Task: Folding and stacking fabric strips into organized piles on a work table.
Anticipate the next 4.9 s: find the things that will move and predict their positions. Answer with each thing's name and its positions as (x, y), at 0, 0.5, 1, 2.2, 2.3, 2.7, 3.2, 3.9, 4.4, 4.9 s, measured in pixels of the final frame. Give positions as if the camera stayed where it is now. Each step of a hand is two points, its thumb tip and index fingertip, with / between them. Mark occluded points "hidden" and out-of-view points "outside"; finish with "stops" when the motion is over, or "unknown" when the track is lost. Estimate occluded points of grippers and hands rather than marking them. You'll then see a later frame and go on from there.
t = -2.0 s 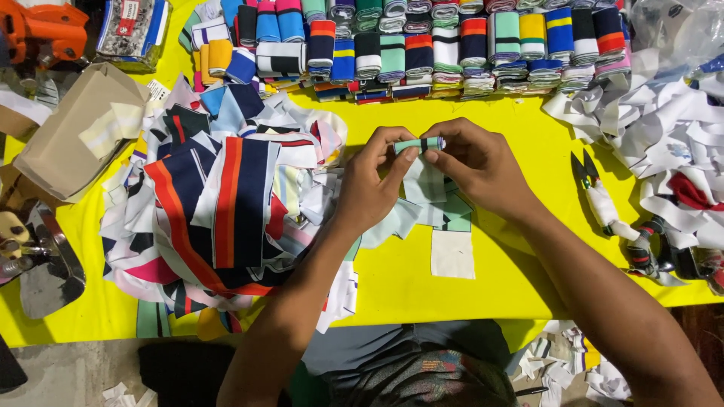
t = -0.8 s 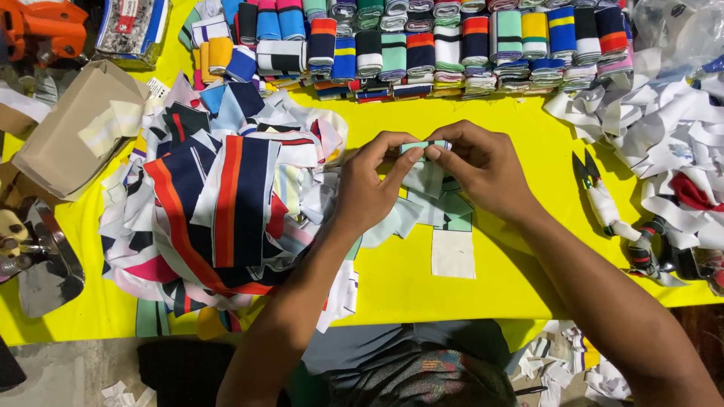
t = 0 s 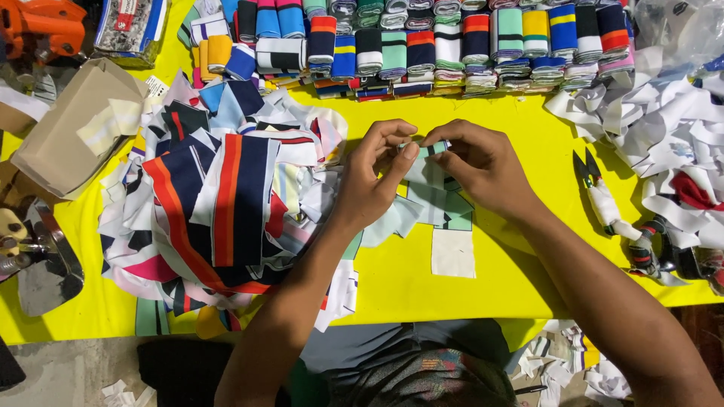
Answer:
right hand: (440, 157)/(424, 140) (437, 158)/(425, 139) (435, 145)/(424, 108) (435, 153)/(425, 133) (433, 156)/(422, 132) (432, 155)/(422, 136) (435, 149)/(425, 132) (437, 156)/(420, 136) (435, 154)/(423, 135) (437, 151)/(424, 127)

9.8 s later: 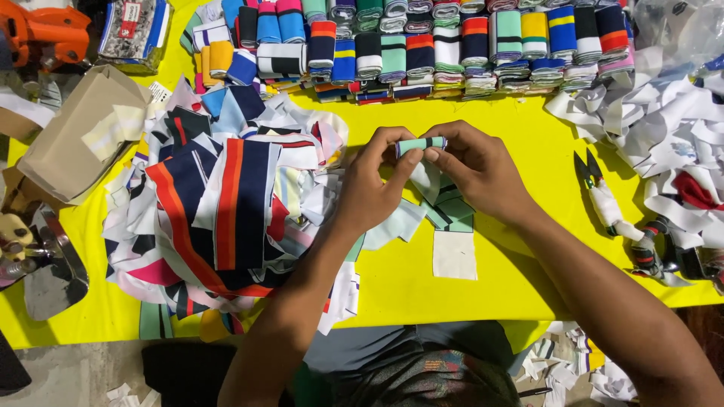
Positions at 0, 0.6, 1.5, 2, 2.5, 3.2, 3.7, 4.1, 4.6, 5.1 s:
right hand: (433, 161)/(422, 138) (436, 161)/(423, 136) (441, 165)/(427, 143) (440, 160)/(431, 141) (441, 161)/(430, 141) (437, 145)/(419, 125) (437, 159)/(424, 134) stops

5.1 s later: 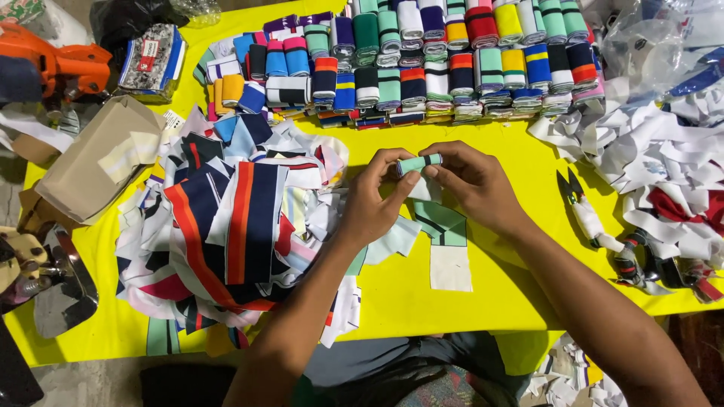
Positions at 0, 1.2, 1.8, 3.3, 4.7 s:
right hand: (435, 175)/(421, 153) (432, 179)/(417, 157) (443, 162)/(437, 139) (435, 172)/(424, 156) (434, 170)/(424, 156)

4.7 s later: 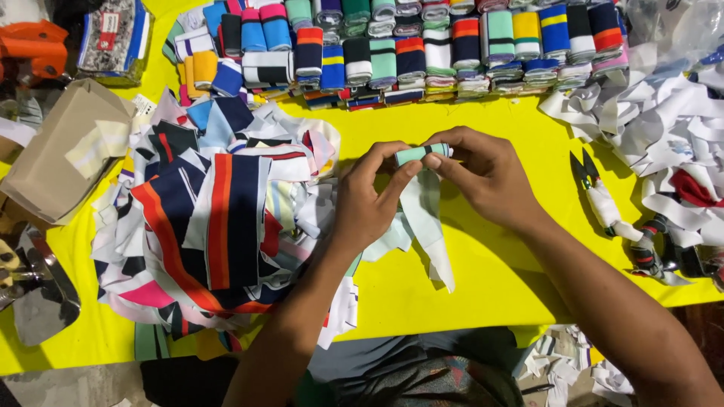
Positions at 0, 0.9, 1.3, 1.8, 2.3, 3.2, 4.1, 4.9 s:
left hand: (413, 165)/(410, 150) (402, 156)/(396, 132) (414, 164)/(405, 138) (414, 164)/(410, 144) stops

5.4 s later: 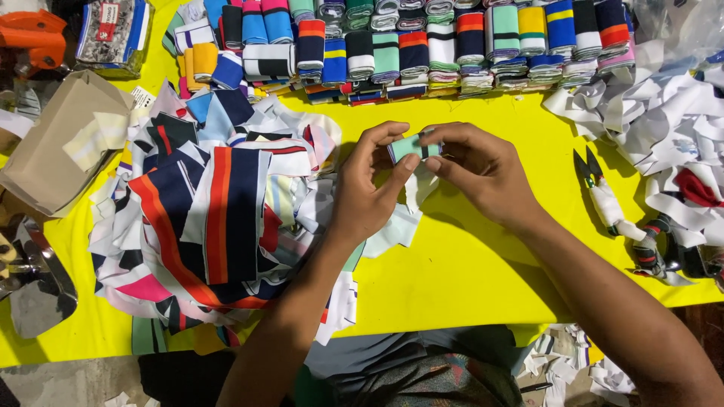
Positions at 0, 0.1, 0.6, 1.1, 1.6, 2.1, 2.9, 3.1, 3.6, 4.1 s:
left hand: (412, 160)/(403, 125) (414, 159)/(403, 126) (415, 161)/(411, 140) (418, 169)/(413, 131) (418, 165)/(411, 138) (419, 167)/(414, 141) (414, 159)/(403, 126) (418, 162)/(409, 138) (421, 163)/(416, 143) (421, 163)/(415, 146)
right hand: (432, 164)/(423, 140) (435, 159)/(428, 122) (441, 160)/(429, 136) (438, 161)/(425, 136) (437, 159)/(426, 137) (435, 160)/(425, 137) (433, 158)/(425, 119) (433, 157)/(424, 132) (433, 156)/(424, 129) (437, 156)/(433, 118)

